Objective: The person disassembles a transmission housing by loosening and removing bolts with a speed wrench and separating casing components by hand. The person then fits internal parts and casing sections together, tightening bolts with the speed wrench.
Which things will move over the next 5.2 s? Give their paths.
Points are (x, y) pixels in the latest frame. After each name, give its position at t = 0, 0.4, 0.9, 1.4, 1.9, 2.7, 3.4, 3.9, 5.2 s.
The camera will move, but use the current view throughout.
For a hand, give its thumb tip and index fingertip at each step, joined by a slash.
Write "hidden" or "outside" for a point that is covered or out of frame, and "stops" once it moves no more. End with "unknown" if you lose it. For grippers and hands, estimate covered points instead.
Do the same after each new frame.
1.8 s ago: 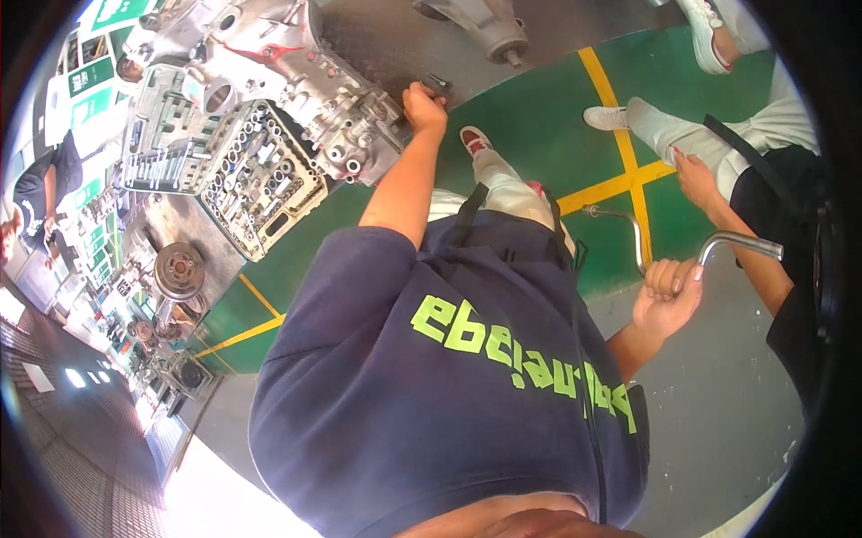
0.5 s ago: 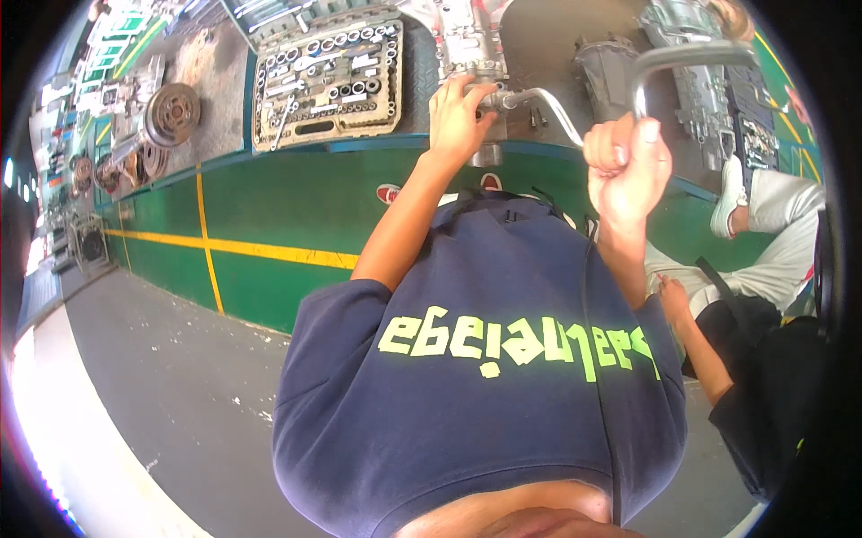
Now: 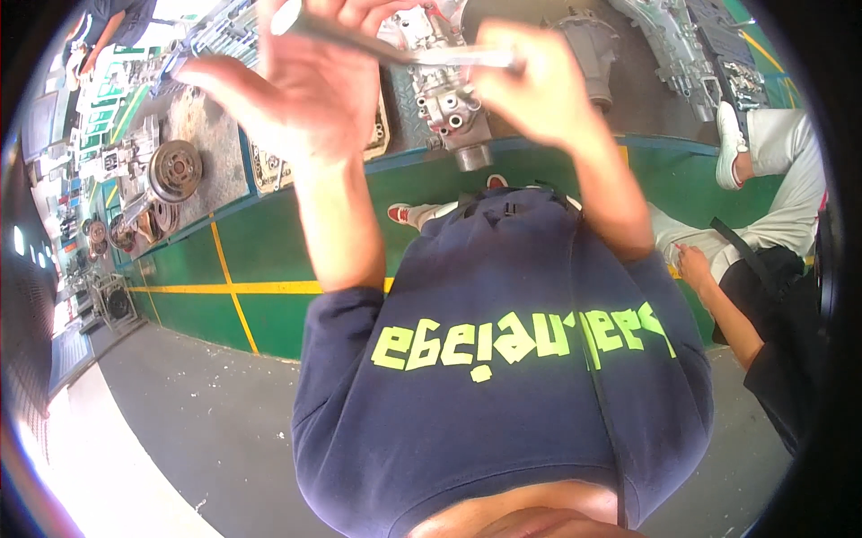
chrome speed wrench: (492, 58) (518, 54) (554, 50) (538, 19) outside (462, 2) (443, 10) (465, 59) hidden
right hand: (465, 66)/(477, 72) (357, 56)/(366, 53) outside (424, 75)/(420, 55) (528, 8)/outside (465, 42)/(470, 22) (416, 42)/(420, 12) (510, 58)/(509, 38) (375, 72)/(372, 61)

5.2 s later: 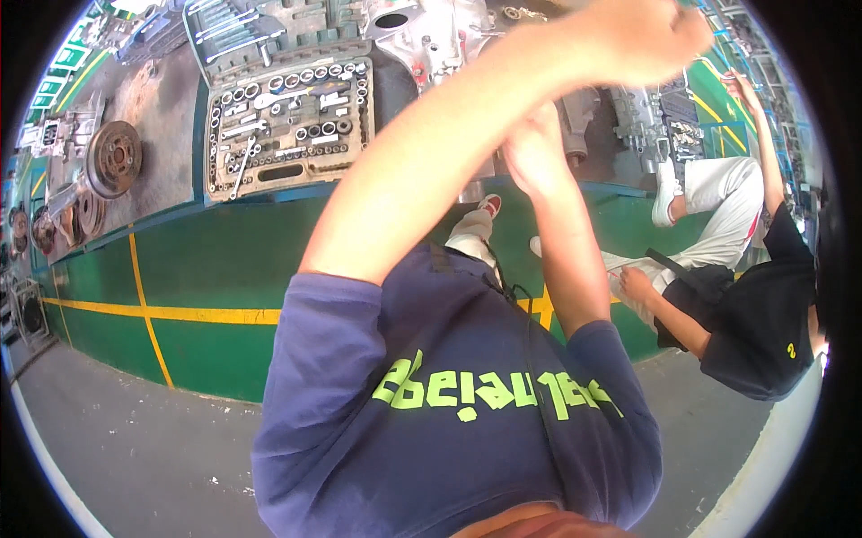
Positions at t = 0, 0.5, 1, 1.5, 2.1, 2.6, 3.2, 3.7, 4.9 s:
chrome speed wrench: hidden hidden (580, 147) (588, 124) (595, 99) (551, 125) (627, 119) (631, 233) (527, 264)
left hand: (701, 19)/(676, 54) (720, 77)/(685, 95) outside/(636, 27) (725, 76)/(689, 90) outside/(653, 16) outside (631, 64)/(626, 58) (492, 145)/(497, 139) (498, 152)/(499, 140)
right hand: (494, 94)/(481, 80) (574, 45)/(559, 24) (572, 134)/(569, 119) (573, 66)/(575, 54) (602, 93)/(605, 81) (543, 133)/(540, 126) (604, 87)/(567, 64) (630, 221)/(620, 244) (536, 266)/(536, 274)

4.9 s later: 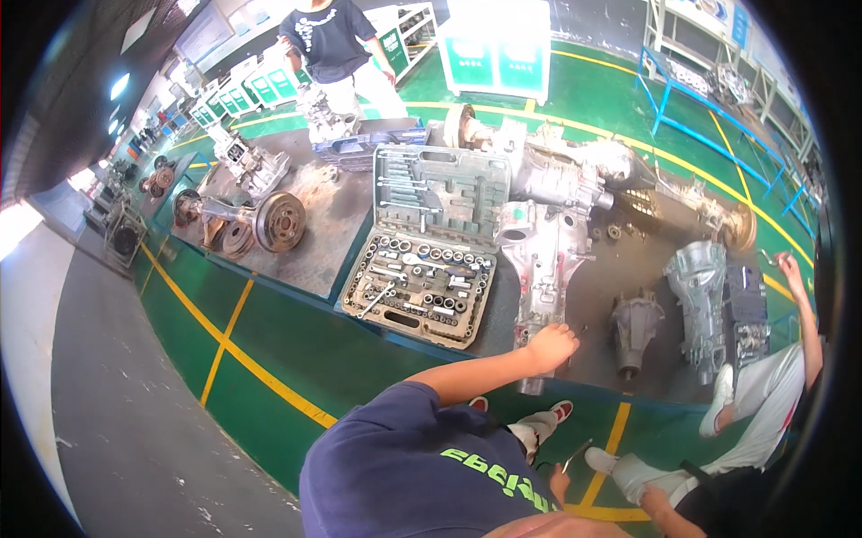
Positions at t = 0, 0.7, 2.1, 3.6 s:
chrome speed wrench: (567, 465) (525, 502) (622, 494) (579, 467)
small aluminium shift cover: (535, 336) (535, 336) (535, 336) (552, 347)
dark steel bolt: (567, 362) (566, 396) (587, 366) (587, 364)
left hand: (565, 359)/(568, 350) (573, 402)/(572, 397) (585, 372)/(588, 368) (552, 374)/(569, 340)
right hand: (574, 469)/(571, 476) (518, 501)/(512, 511) (614, 477)/(607, 491) unknown

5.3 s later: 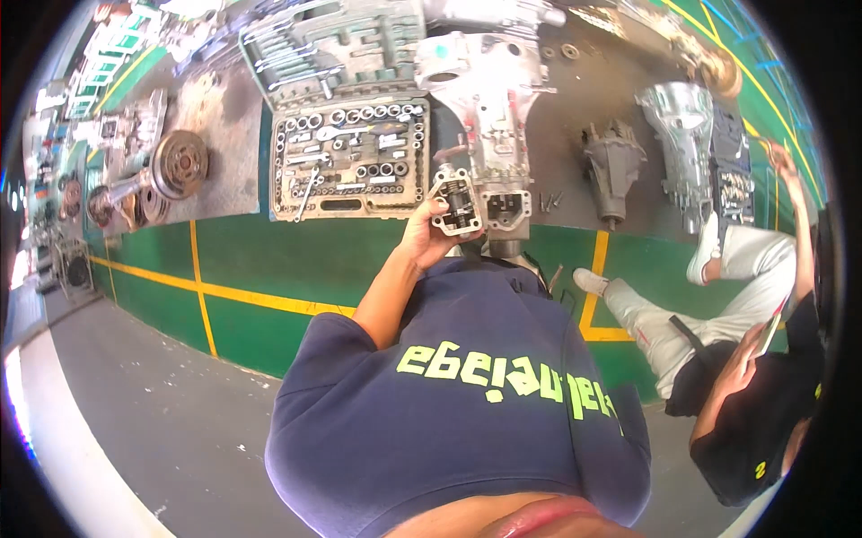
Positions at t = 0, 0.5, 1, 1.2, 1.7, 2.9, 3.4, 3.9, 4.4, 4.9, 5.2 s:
chrome speed wrench: (555, 278) (529, 271) (556, 269) (553, 279) (547, 298) (645, 262) (675, 224) (657, 272) (576, 264) (557, 181) (552, 164)
small aluminium shift cover: (457, 202) (367, 228) (357, 234) (381, 224) (442, 189) (594, 103) (570, 88) (578, 93) stops
left hand: (443, 207)/(460, 189) (357, 234)/(364, 220) (349, 241)/(354, 235) (377, 229)/(381, 223) (436, 203)/(445, 191) (589, 113)/(587, 107) (566, 99)/(563, 95) (570, 102)/(568, 101) (562, 183)/(562, 179) (536, 216)/(536, 212) (574, 186)/(570, 185)
right hand: (578, 294)/(576, 295) (725, 339)/(723, 314) (604, 287)/(606, 282) (541, 285)/(543, 296) (533, 303)/(530, 314) (628, 275)/(621, 282) (656, 248)/(650, 253) (668, 296)/(660, 294) (591, 285)/(582, 280) (572, 206)/(563, 201) (576, 219)/(561, 213)

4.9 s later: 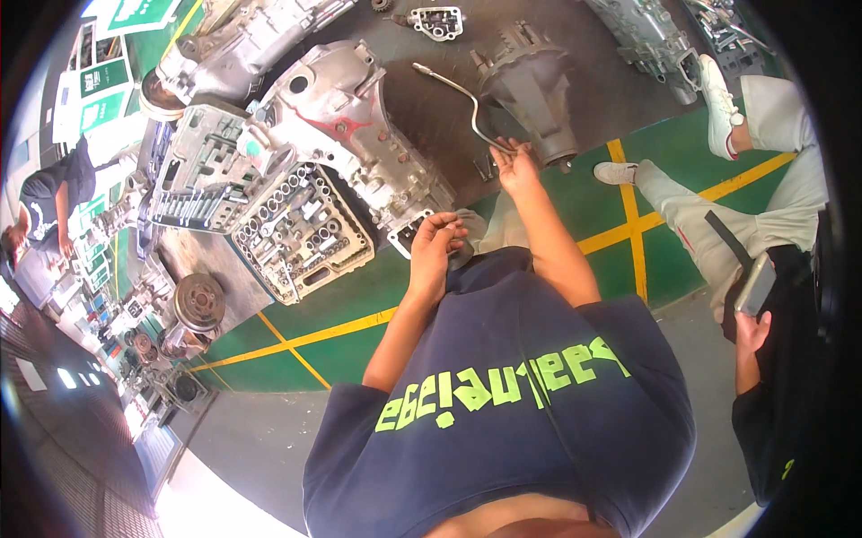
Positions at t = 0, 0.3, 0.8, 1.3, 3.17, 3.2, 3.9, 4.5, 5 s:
dark grey differential carrier: (529, 91) (529, 91) (537, 91) (532, 130) (226, 310) (226, 306) (230, 303) (229, 304) (235, 309)
left hand: (451, 227)/(453, 217) (480, 161)/(480, 155) (549, 73)/(505, 66) (542, 107)/(514, 101) (215, 315)/(218, 307) (216, 313)/(218, 306) (216, 309)/(211, 305) (236, 299)/(214, 302) (230, 283)/(210, 286)
right hand: (524, 142)/(512, 141) (535, 156)/(516, 157) (573, 129)/(543, 134) (586, 160)/(560, 161) (251, 310)/(258, 309) (253, 310)/(260, 308) (255, 302)/(264, 299) (273, 320)/(280, 316) (447, 317)/(445, 311)

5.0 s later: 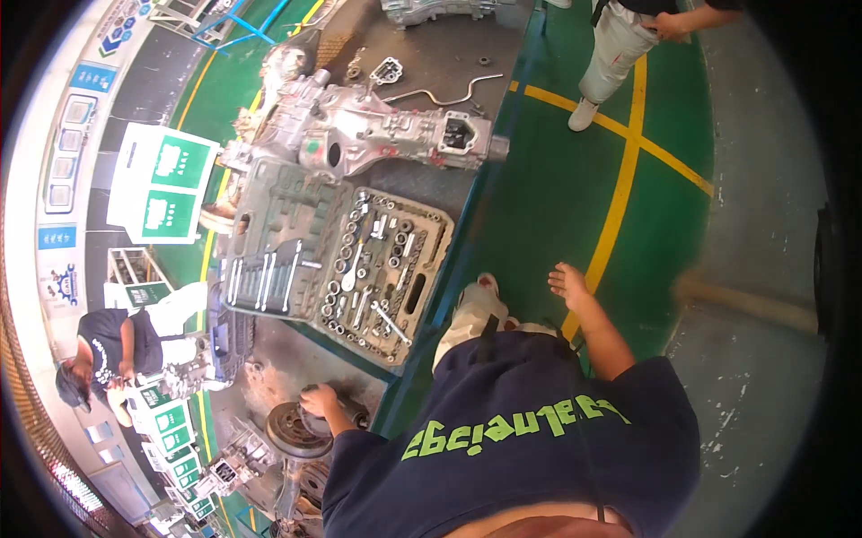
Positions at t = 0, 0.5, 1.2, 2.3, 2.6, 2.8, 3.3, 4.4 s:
small dark metal ring: (485, 61) (485, 61) (441, 65) hidden hidden hidden hidden hidden
left hand: (326, 382)/(303, 394) (457, 157)/(428, 155) (471, 160)/(447, 172) (515, 175)/(505, 191) (509, 172)/(501, 187) (508, 172)/(501, 188) (490, 167)/(480, 184) (481, 163)/(466, 160)
right hand: (560, 264)/(556, 267) (551, 136)/(558, 136) (444, 69)/(443, 64) (369, 66)/(369, 65) (400, 78)/(389, 65) (398, 78)/(399, 68) (434, 77)/(428, 68) (514, 117)/(513, 114)

